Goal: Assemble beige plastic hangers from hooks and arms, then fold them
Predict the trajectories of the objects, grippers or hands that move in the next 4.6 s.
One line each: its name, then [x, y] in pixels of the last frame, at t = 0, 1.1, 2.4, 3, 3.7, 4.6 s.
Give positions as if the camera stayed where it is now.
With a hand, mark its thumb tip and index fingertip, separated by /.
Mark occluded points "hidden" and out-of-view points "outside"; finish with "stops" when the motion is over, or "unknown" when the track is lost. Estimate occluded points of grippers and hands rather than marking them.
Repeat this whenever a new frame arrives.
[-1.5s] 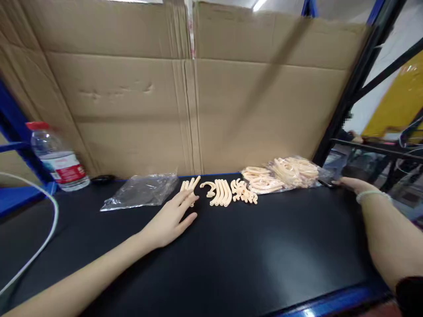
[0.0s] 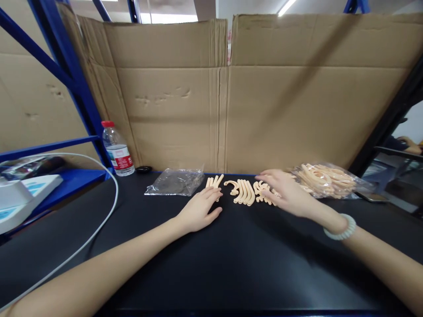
left hand: [221, 208]/[224, 196] [224, 209]/[226, 192] [217, 205]/[215, 206] [217, 205]/[220, 201] [209, 199]/[212, 192] [210, 200]/[214, 192]
right hand: [268, 190]/[261, 178] [248, 204]/[239, 190] [249, 207]/[243, 208] stops

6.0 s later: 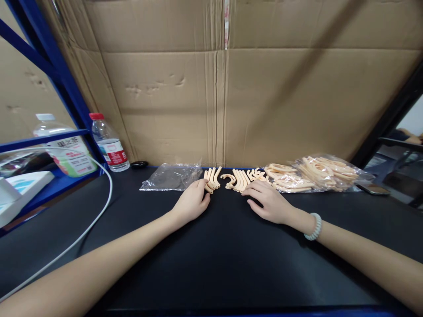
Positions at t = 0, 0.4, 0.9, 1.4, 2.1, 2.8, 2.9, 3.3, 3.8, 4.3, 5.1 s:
beige plastic hanger arm: [206, 180] [206, 180] [205, 181] [204, 181] [215, 195] [218, 194] [218, 193] [216, 196] [215, 202] [218, 207] [218, 202]
beige plastic hanger hook: [230, 176] [230, 176] [230, 176] [231, 178] [257, 167] [258, 188] [258, 188] [255, 191] [254, 195] [249, 197] [250, 199]
left hand: [207, 194]/[212, 186] [207, 194]/[211, 188] [207, 193]/[212, 190] [211, 192]/[214, 192] [227, 199]/[227, 202] [229, 205]/[211, 198] [229, 205]/[212, 194] [234, 207]/[226, 203] [235, 211]/[227, 211] [236, 212]/[231, 218] [239, 215]/[229, 214]
right hand: [251, 199]/[243, 198] [250, 199]/[240, 195] [240, 202]/[228, 192] [238, 203]/[226, 188] [266, 173]/[257, 162] [253, 190]/[258, 190] [252, 194]/[260, 188] [247, 205]/[250, 181] [245, 206]/[247, 204] [243, 210]/[243, 209] [238, 210]/[244, 209]

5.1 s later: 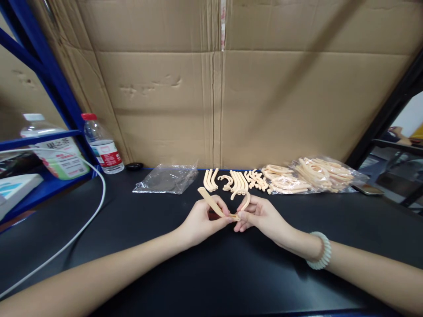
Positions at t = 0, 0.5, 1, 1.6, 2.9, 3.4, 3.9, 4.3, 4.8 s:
beige plastic hanger arm: [214, 205] [216, 198] [211, 194] [209, 193] [210, 193] [212, 194] [214, 195] [216, 197] [215, 198]
beige plastic hanger hook: [247, 202] [244, 198] [228, 188] [227, 188] [228, 188] [230, 191] [228, 195] [228, 200] [232, 198]
beige plastic hanger arm: hidden hidden [244, 181] [245, 183] [247, 172] [252, 184] [247, 190] [244, 194] [244, 196]
left hand: [236, 218]/[226, 217] [234, 211]/[224, 199] [232, 206]/[220, 199] [230, 205]/[220, 198] [231, 207]/[220, 199] [233, 213]/[222, 201] [235, 217]/[222, 205] [235, 220]/[225, 208] [236, 220]/[222, 208]
right hand: [235, 213]/[241, 212] [237, 207]/[235, 208] [247, 191]/[244, 192] [247, 195]/[245, 196] [259, 180]/[257, 180] [243, 201]/[242, 200] [239, 212]/[237, 207] [237, 214]/[234, 209] [237, 218]/[236, 211]

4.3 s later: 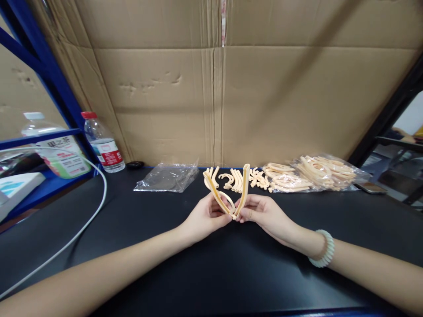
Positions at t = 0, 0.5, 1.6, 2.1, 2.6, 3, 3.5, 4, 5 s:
beige plastic hanger arm: [217, 195] [216, 197] [212, 195] [214, 196] [214, 211] [215, 214] [214, 211] [216, 207] [224, 204]
beige plastic hanger hook: [229, 199] [233, 196] [232, 189] [246, 187] [243, 190] [242, 195] [240, 194] [241, 192] [248, 190]
beige plastic hanger arm: [245, 192] [245, 194] [259, 198] [260, 201] [259, 208] [258, 215] [258, 214] [260, 210] [269, 208]
left hand: [236, 218]/[226, 207] [237, 219]/[222, 206] [236, 212]/[222, 203] [215, 194]/[209, 190] [204, 207]/[203, 207] [204, 212]/[204, 215] [204, 208]/[204, 211] [207, 203]/[206, 207] [216, 202]/[217, 204]
right hand: [238, 212]/[235, 207] [238, 216]/[236, 210] [240, 210]/[246, 207] [262, 206]/[261, 202] [264, 210]/[266, 206] [267, 219]/[270, 215] [267, 219]/[270, 215] [267, 215]/[270, 212] [274, 213]/[280, 210]

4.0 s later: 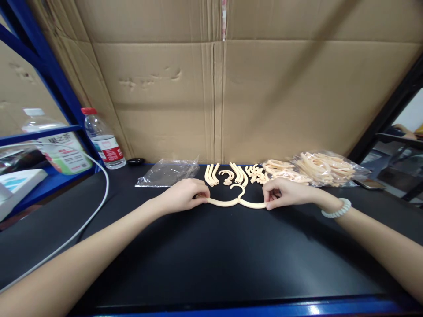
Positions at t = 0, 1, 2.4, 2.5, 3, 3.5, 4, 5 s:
beige plastic hanger arm: [217, 203] [224, 199] [198, 203] [195, 206] [192, 204] [191, 203] [212, 201] [212, 200]
beige plastic hanger hook: [241, 188] [248, 185] [226, 184] [223, 185] [216, 184] [216, 183] [237, 185] [237, 185]
beige plastic hanger arm: [260, 205] [268, 203] [240, 203] [238, 204] [235, 202] [234, 201] [256, 205] [256, 205]
left hand: [207, 199]/[207, 202] [216, 197]/[218, 200] [184, 200]/[184, 205] [179, 204]/[180, 209] [176, 202]/[178, 206] [175, 202]/[176, 206] [199, 198]/[198, 203] [197, 199]/[198, 200]
right hand: [266, 210]/[270, 207] [274, 208]/[279, 205] [247, 202]/[247, 204] [246, 203]/[245, 205] [243, 201]/[241, 202] [244, 199]/[238, 201] [271, 208]/[269, 207] [274, 207]/[271, 205]

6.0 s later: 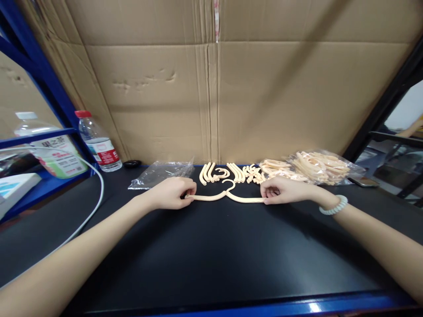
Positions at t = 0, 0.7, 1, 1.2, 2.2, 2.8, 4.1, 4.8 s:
beige plastic hanger arm: [202, 174] [202, 174] [202, 174] [202, 174] [200, 174] [200, 176] [207, 199] [202, 202]
beige plastic hanger hook: [221, 173] [221, 173] [221, 173] [221, 173] [219, 171] [219, 170] [233, 189] [237, 191]
left hand: [189, 198]/[189, 200] [187, 199]/[189, 200] [187, 199]/[189, 200] [188, 197]/[190, 198] [195, 183]/[202, 182] [205, 183]/[205, 180] [225, 214]/[216, 203] [223, 211]/[216, 207]
right hand: [265, 203]/[267, 202] [267, 205]/[267, 202] [269, 205]/[268, 202] [269, 206]/[269, 203] [226, 174]/[222, 175] [222, 169]/[222, 171] [233, 204]/[232, 180] [231, 200]/[231, 203]

